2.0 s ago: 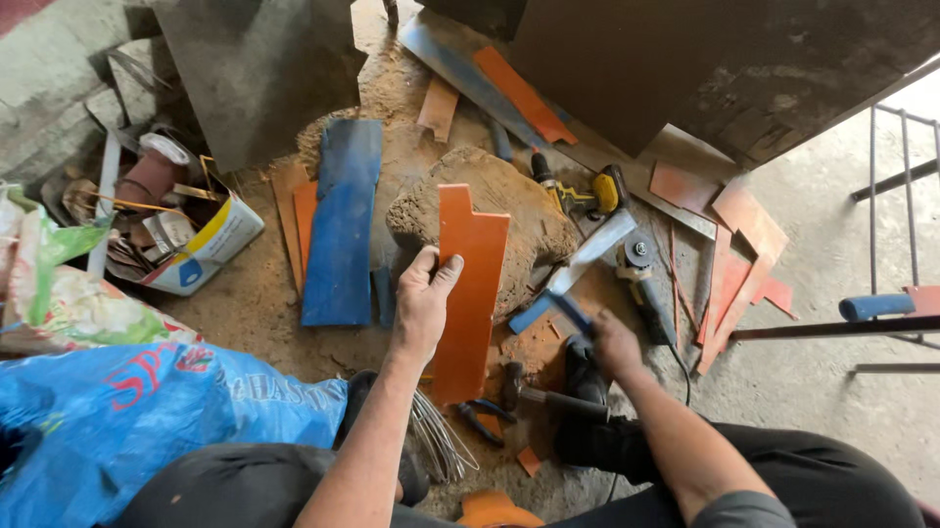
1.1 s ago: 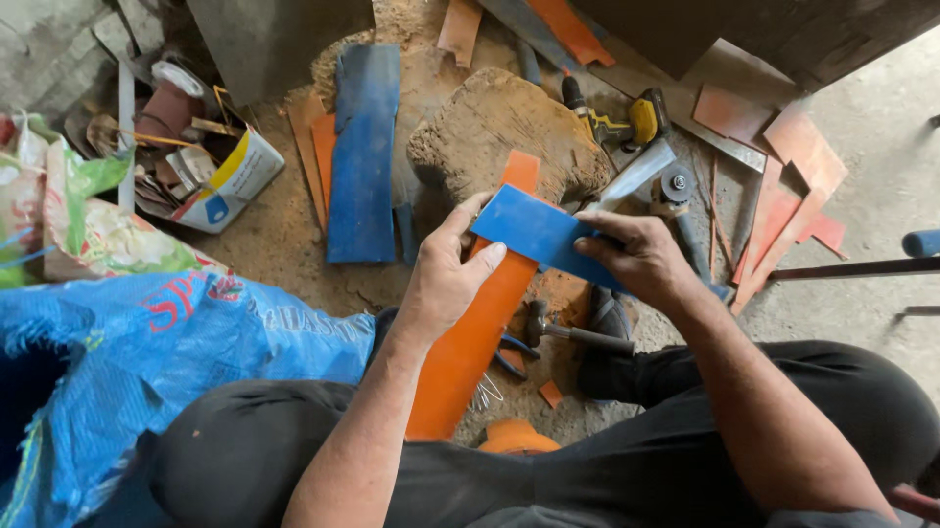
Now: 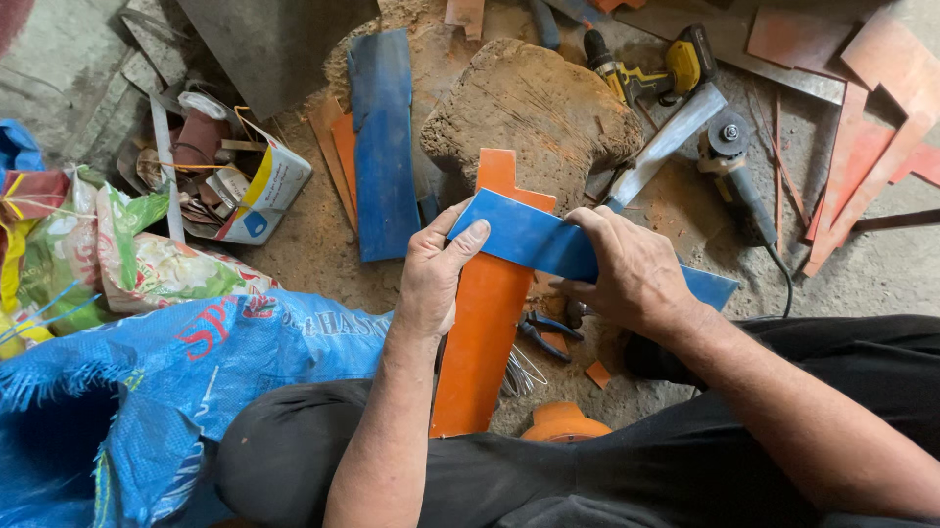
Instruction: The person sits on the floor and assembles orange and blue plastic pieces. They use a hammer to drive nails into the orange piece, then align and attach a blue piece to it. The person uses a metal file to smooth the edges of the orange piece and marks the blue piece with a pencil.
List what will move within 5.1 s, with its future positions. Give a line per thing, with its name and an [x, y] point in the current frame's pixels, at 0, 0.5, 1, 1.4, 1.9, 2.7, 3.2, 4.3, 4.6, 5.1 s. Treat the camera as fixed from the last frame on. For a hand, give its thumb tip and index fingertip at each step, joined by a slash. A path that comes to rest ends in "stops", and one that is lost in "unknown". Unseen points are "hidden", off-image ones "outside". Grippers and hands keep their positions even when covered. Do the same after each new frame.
notched orange plastic piece: [489, 295] [493, 297] [498, 297] [498, 297] [498, 296] [499, 297] [459, 276] [454, 259] [460, 252] [472, 271]
long blue plastic strip: [587, 254] [594, 252] [606, 249] [605, 252] [602, 248] [609, 247] [554, 196] [552, 181] [551, 177] [568, 195]
left hand: [481, 226]/[490, 196] [488, 228]/[495, 198] [499, 231]/[499, 207] [499, 235]/[499, 212] [497, 235]/[502, 216] [491, 228]/[500, 216] [434, 202]/[437, 186] [426, 204]/[437, 196] [434, 202]/[445, 195] [443, 210]/[456, 204]
right hand: [561, 287]/[572, 212] [569, 282]/[567, 211] [573, 278]/[574, 212] [574, 280]/[576, 213] [575, 279]/[571, 211] [571, 286]/[574, 205] [597, 245]/[604, 230] [493, 315]/[482, 288] [487, 308]/[491, 281] [476, 324]/[479, 295]

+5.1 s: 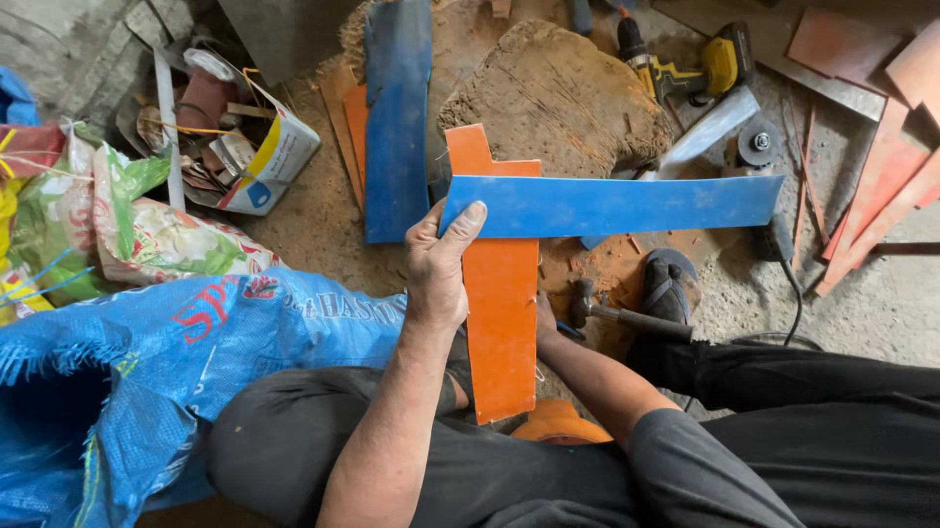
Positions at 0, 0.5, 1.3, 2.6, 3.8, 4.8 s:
notched orange plastic piece: [498, 277] [511, 286] [529, 304] [561, 341] [566, 344] [565, 349]
long blue plastic strip: [611, 205] [624, 223] [652, 234] [691, 296] [706, 307] [713, 307]
yellow pencil: hidden hidden [628, 289] [687, 294] [701, 302] [697, 303]
left hand: [473, 209]/[487, 203] [495, 219]/[504, 204] [507, 224]/[520, 213] [564, 305]/[578, 300] [569, 311]/[586, 310] [566, 304]/[585, 300]
right hand: [484, 318]/[489, 287] [478, 300]/[470, 291] [617, 325]/[605, 300] [622, 296]/[628, 305] [633, 307]/[633, 314] [628, 307]/[629, 318]

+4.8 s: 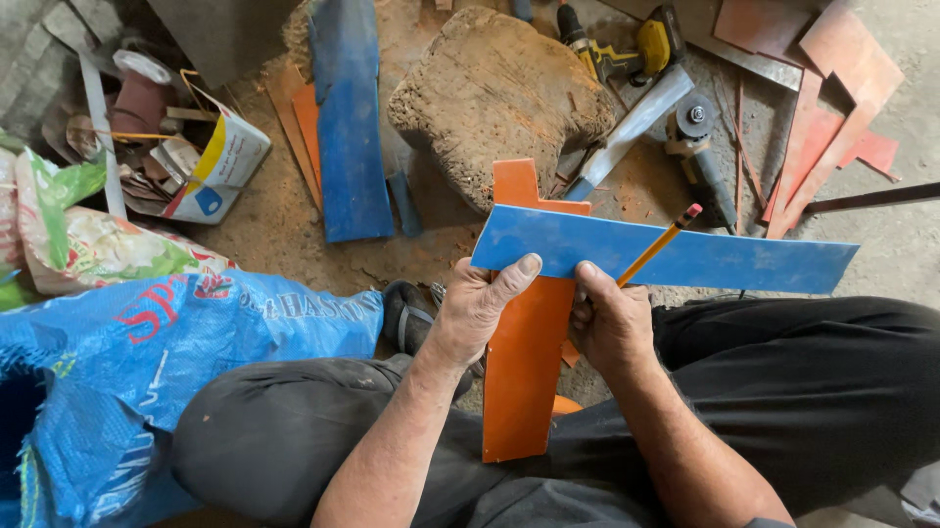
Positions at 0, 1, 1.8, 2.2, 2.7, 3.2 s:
notched orange plastic piece: [530, 314] [525, 322] [494, 300] [505, 299] stops
long blue plastic strip: [661, 255] [645, 253] [600, 218] [613, 229] [613, 234] [607, 237]
yellow pencil: [646, 257] [630, 247] [761, 254] [669, 279] [612, 281] [609, 287]
left hand: [527, 266]/[544, 262] [524, 263]/[536, 254] [489, 234]/[496, 219] [513, 245]/[526, 236] [522, 257]/[543, 251] [522, 256]/[540, 251]
right hand: [585, 268]/[588, 280] [575, 266]/[581, 275] [684, 212]/[657, 205] [590, 239]/[594, 228] [538, 249]/[539, 240] [533, 269]/[529, 260]

